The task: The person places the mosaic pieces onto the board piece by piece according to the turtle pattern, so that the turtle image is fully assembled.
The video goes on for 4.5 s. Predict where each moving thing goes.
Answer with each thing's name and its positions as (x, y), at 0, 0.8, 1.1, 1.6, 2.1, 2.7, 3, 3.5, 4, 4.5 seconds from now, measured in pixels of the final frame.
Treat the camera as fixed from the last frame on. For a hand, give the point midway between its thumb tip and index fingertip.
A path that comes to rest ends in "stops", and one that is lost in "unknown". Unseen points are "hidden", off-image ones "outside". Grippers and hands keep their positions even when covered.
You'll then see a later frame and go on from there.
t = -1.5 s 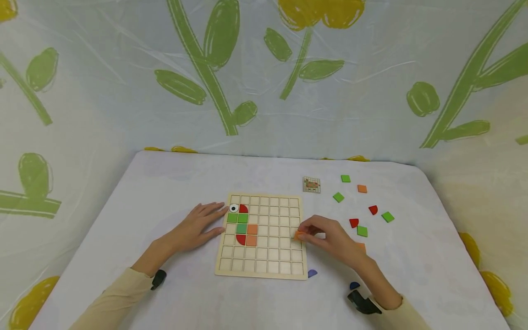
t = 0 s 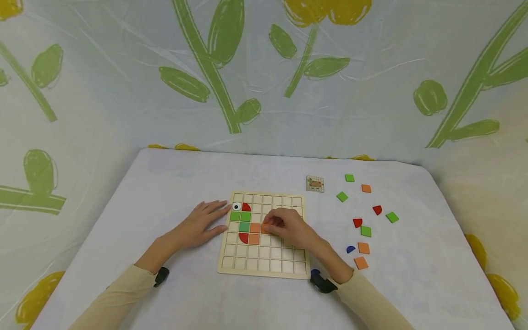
green square tile: (365, 231) (365, 231) (365, 231) (365, 231) (366, 231) (367, 230) (367, 230) (367, 230) (363, 232) (345, 229)
right hand: (265, 229) (268, 229) (275, 229) (298, 229) (328, 226) (360, 229) (367, 232) (369, 233) (368, 233) (349, 230)

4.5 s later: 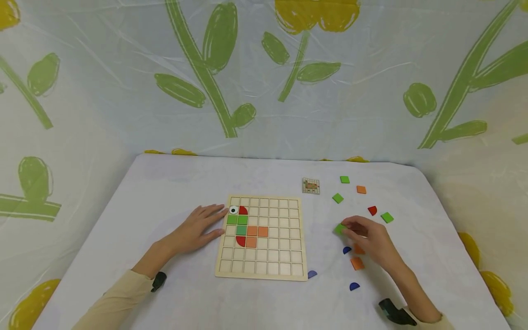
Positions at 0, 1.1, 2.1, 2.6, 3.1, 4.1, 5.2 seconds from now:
green square tile: (340, 229) (289, 231) (262, 241) stops
right hand: (344, 230) (292, 231) (262, 242) (262, 243) (264, 242) (308, 220) (340, 200)

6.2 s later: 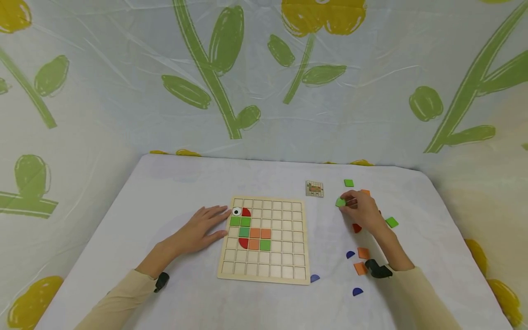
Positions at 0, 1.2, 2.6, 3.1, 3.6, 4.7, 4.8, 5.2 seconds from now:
green square tile: (340, 203) (322, 211) (277, 228) (276, 233) stops
right hand: (343, 205) (327, 211) (280, 228) (277, 233) (277, 232) (312, 230) (317, 231) (337, 238)

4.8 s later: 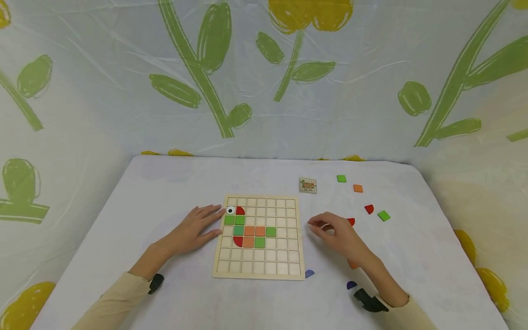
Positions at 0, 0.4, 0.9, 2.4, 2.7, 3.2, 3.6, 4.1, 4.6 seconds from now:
orange square tile: hidden hidden hidden (342, 239) (333, 233) (316, 228) (302, 229) (282, 234) (272, 241)
right hand: (311, 229) (331, 234) (350, 247) (346, 240) (336, 235) (318, 231) (303, 230) (282, 235) (272, 242)

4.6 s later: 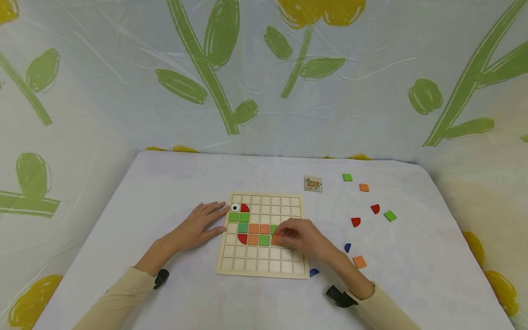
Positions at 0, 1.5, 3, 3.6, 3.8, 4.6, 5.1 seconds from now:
orange square tile: (360, 261) (360, 261) hidden (361, 262) (361, 262) (340, 246) (320, 234)
right hand: (276, 241) (290, 237) (355, 258) (362, 265) (362, 264) (340, 249) (322, 237)

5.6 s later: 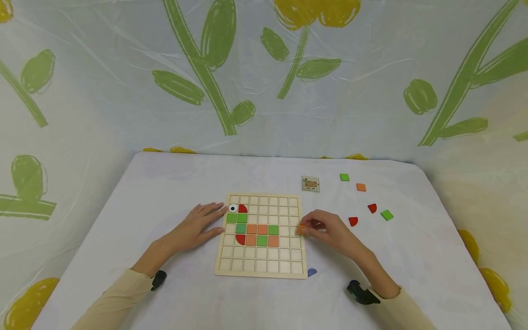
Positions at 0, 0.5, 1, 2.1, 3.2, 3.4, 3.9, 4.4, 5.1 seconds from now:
orange square tile: (302, 230) (288, 230) stops
right hand: (302, 232) (288, 231) (284, 231) (301, 222) (359, 208) (368, 207) (390, 212) (392, 218) (388, 215)

